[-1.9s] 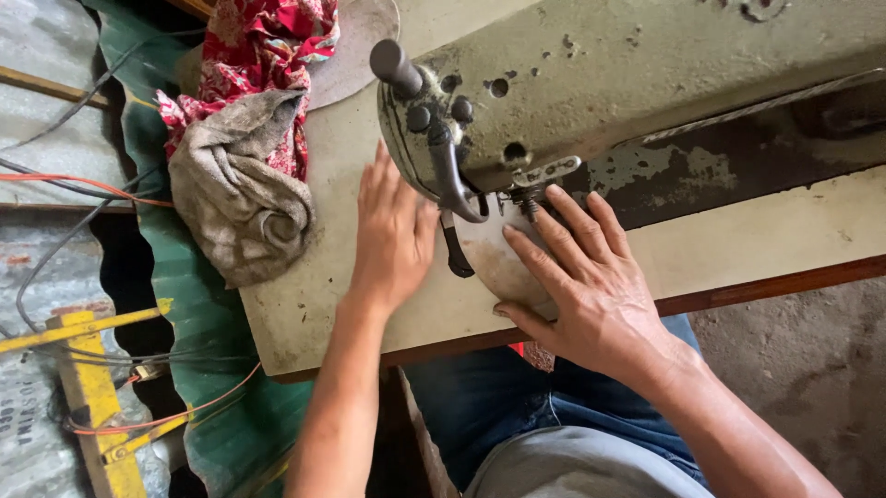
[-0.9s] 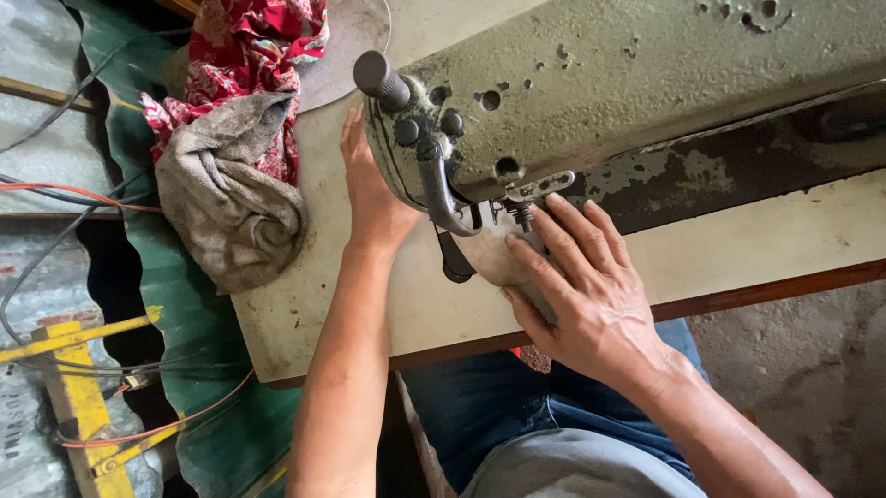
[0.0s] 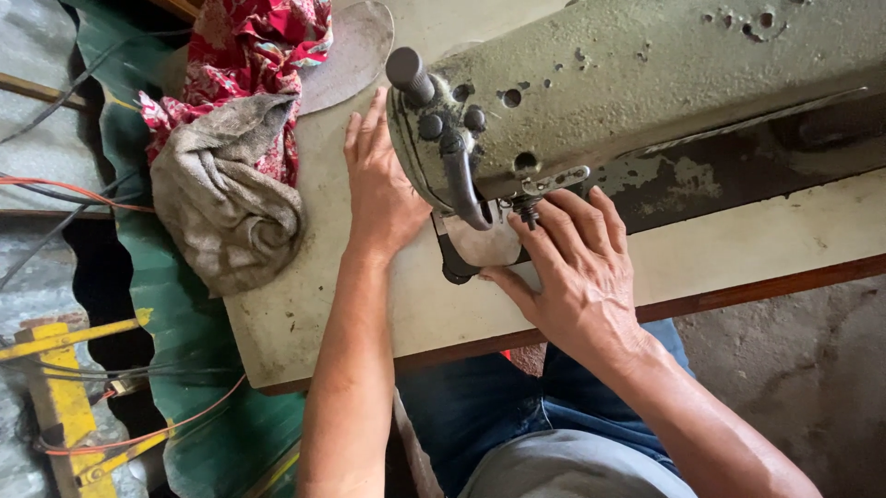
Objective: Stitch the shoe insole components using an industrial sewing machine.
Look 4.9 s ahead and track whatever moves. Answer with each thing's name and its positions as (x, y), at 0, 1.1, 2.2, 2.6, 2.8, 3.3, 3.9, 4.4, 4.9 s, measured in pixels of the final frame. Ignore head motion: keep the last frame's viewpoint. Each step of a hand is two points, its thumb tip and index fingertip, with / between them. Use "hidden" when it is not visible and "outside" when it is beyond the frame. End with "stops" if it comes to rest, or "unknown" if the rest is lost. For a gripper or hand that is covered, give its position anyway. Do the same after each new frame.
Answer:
white shoe insole: (464, 187) (471, 128) (380, 166) (428, 265) (456, 289) (498, 288) (498, 272) (496, 260) (490, 248)
left hand: (452, 161)/(399, 97) (450, 33)/(457, 20) (372, 193)/(372, 180) (443, 321)/(410, 270) (481, 351)/(457, 305) (537, 390)/(497, 311) (485, 295)/(454, 219) (481, 279)/(453, 209) (470, 256)/(452, 201)
right hand: (481, 268)/(516, 217) (492, 258)/(508, 223) (495, 252)/(518, 222) (502, 252)/(518, 222) (507, 255)/(510, 222) (516, 250)/(511, 222) (519, 245)/(520, 223) (519, 245)/(514, 222) (517, 252)/(509, 223)

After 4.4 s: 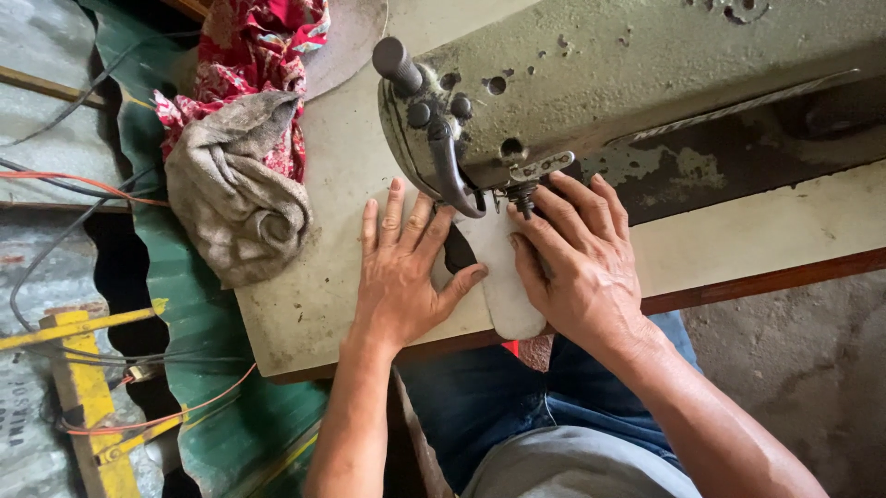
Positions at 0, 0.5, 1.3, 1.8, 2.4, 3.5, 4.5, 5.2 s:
white shoe insole: (496, 250) (490, 239) (487, 221) (484, 210) (479, 192) (472, 164) (465, 133) (396, 167)
left hand: (482, 270)/(455, 200) (470, 246)/(453, 193) (465, 237)/(453, 195) (447, 212)/(441, 193) (439, 196)/(442, 167) (439, 190)/(434, 152) (431, 172)/(425, 127) (428, 224)/(406, 179)
right hand: (518, 235)/(513, 212) (516, 243)/(508, 213) (511, 244)/(506, 210) (507, 250)/(507, 211) (481, 286)/(504, 215) (490, 264)/(508, 211) (490, 266)/(503, 212) (492, 259)/(511, 205)

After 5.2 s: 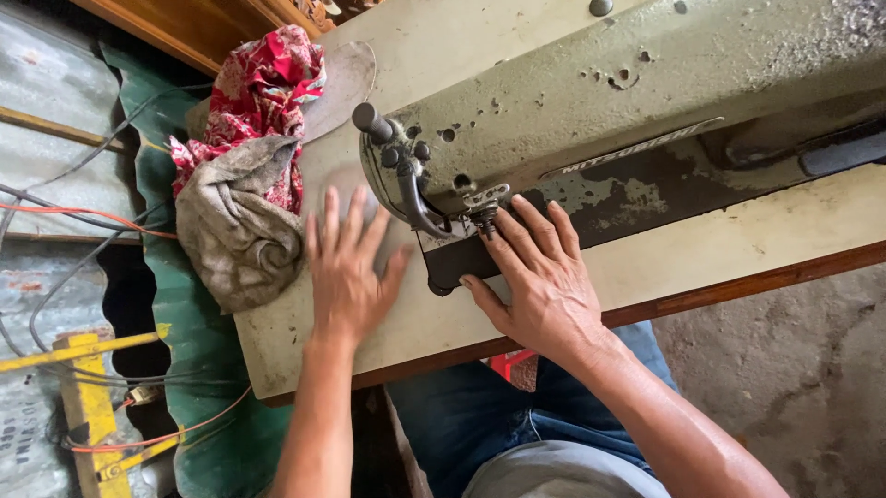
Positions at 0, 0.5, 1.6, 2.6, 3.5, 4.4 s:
white shoe insole: (381, 201) (413, 283) (468, 273) (463, 255) (451, 235) (441, 223)
left hand: (409, 250)/(391, 211) (468, 371)/(431, 314) (455, 272)/(434, 226) (436, 238)/(430, 204) (440, 234)/(415, 190) (438, 235)/(415, 192)
right hand: (465, 279)/(479, 231) (479, 265)/(492, 233) (485, 269)/(478, 237) (478, 287)/(481, 242) (472, 327)/(478, 264) (468, 306)/(482, 251)

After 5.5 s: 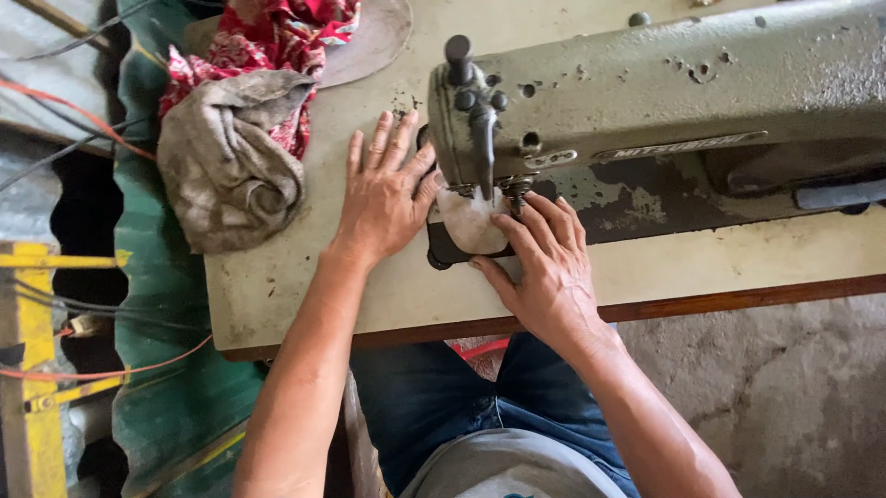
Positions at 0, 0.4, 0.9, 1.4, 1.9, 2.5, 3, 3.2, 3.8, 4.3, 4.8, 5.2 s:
white shoe insole: (468, 173) (466, 155) (471, 136) (396, 162) (440, 266) (471, 257) (471, 246) (471, 242) (473, 234) (472, 226) (472, 217) (467, 208)
left hand: (442, 175)/(438, 143) (429, 169)/(424, 161) (464, 154)/(449, 89) (417, 178)/(395, 149) (469, 340)/(445, 296) (462, 274)/(465, 225) (459, 264)/(453, 210) (462, 259)/(448, 204) (466, 245)/(445, 201) (467, 241)/(443, 190) (472, 241)/(441, 173) (331, 170)/(273, 118)
right hand: (474, 259)/(494, 217) (476, 254)/(493, 210) (473, 255)/(496, 205) (473, 246)/(512, 216) (489, 240)/(510, 206) (491, 240)/(496, 200) (483, 246)/(497, 199) (482, 247)/(497, 200) (485, 248)/(497, 201) (483, 254)/(496, 204) (479, 258)/(494, 209) (477, 258)/(491, 209)

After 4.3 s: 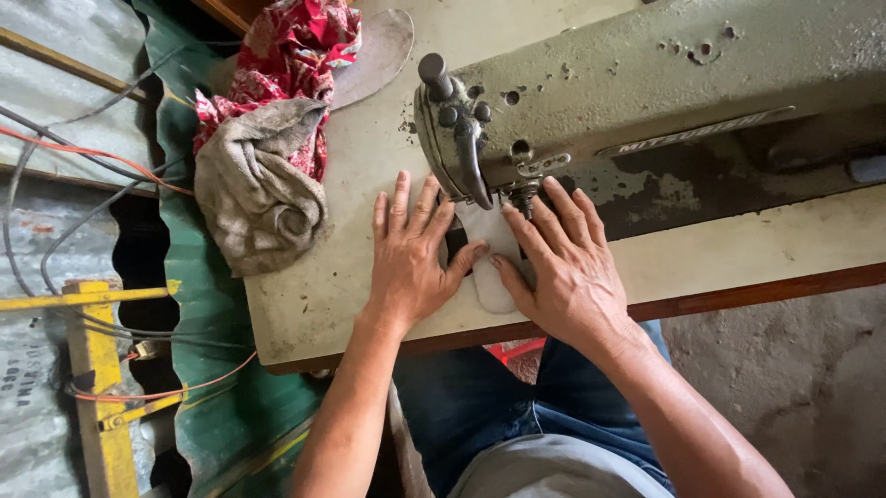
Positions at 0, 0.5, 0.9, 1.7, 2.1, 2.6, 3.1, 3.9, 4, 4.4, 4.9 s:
white shoe insole: (487, 231) (488, 221) (480, 212) (479, 209) (479, 189) stops
dirty grey rag: (259, 188) (259, 188) (255, 189) (301, 318) (322, 313) (321, 300) (307, 323) (333, 245) (317, 257) (287, 223) (265, 115)
red floral cloth: (284, 72) (284, 72) (284, 72) (284, 72) (284, 72) (284, 72) (277, 117) (342, 120) (349, 121) (381, 106) (394, 126)
left hand: (481, 247)/(455, 198) (487, 246)/(451, 181) (345, 189)/(286, 148) (313, 327)/(293, 299) (363, 284)/(341, 269) (345, 289)/(348, 280) (365, 313)/(357, 277) (383, 218)/(386, 225) (368, 215)/(385, 189) (320, 182)/(298, 148) (291, 74)/(247, 38)
right hand: (497, 260)/(507, 208) (495, 264)/(505, 213) (493, 264)/(502, 214) (486, 270)/(498, 218) (372, 263)/(374, 228) (432, 380)/(425, 328) (244, 226)/(222, 190) (224, 117)/(190, 42) (252, 131)/(258, 61) (351, 83)/(362, 49) (368, 109)/(370, 66)

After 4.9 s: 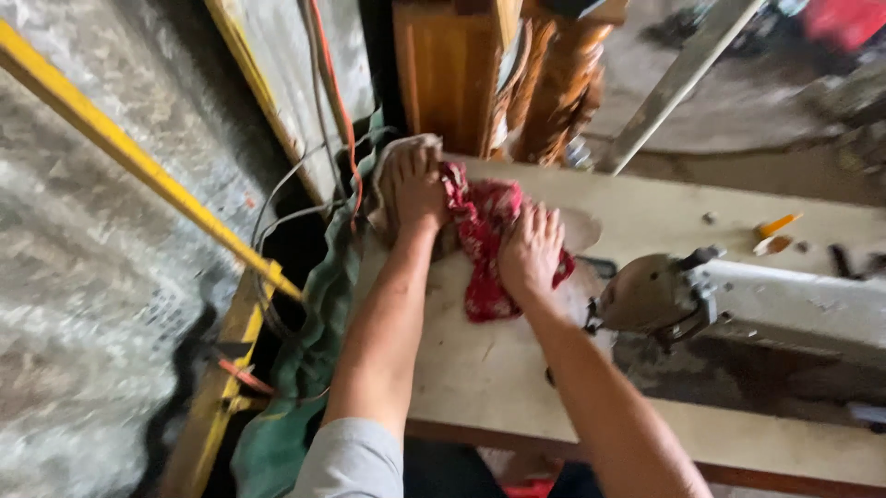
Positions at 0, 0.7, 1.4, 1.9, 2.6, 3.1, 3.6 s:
dirty grey rag: (408, 194) (380, 469) outside outside outside outside outside
red floral cloth: (501, 246) (500, 250) (509, 331) (509, 331) (508, 243) (590, 300) (574, 466)
left hand: (445, 178)/(435, 144) (385, 478)/(398, 460) outside outside outside/(128, 490) (243, 489)/(216, 466) (502, 398)/(487, 347)
right hand: (510, 230)/(525, 204) (488, 243)/(531, 191) outside outside (500, 265)/(510, 255) (634, 230)/(644, 212) (563, 427)/(552, 384)

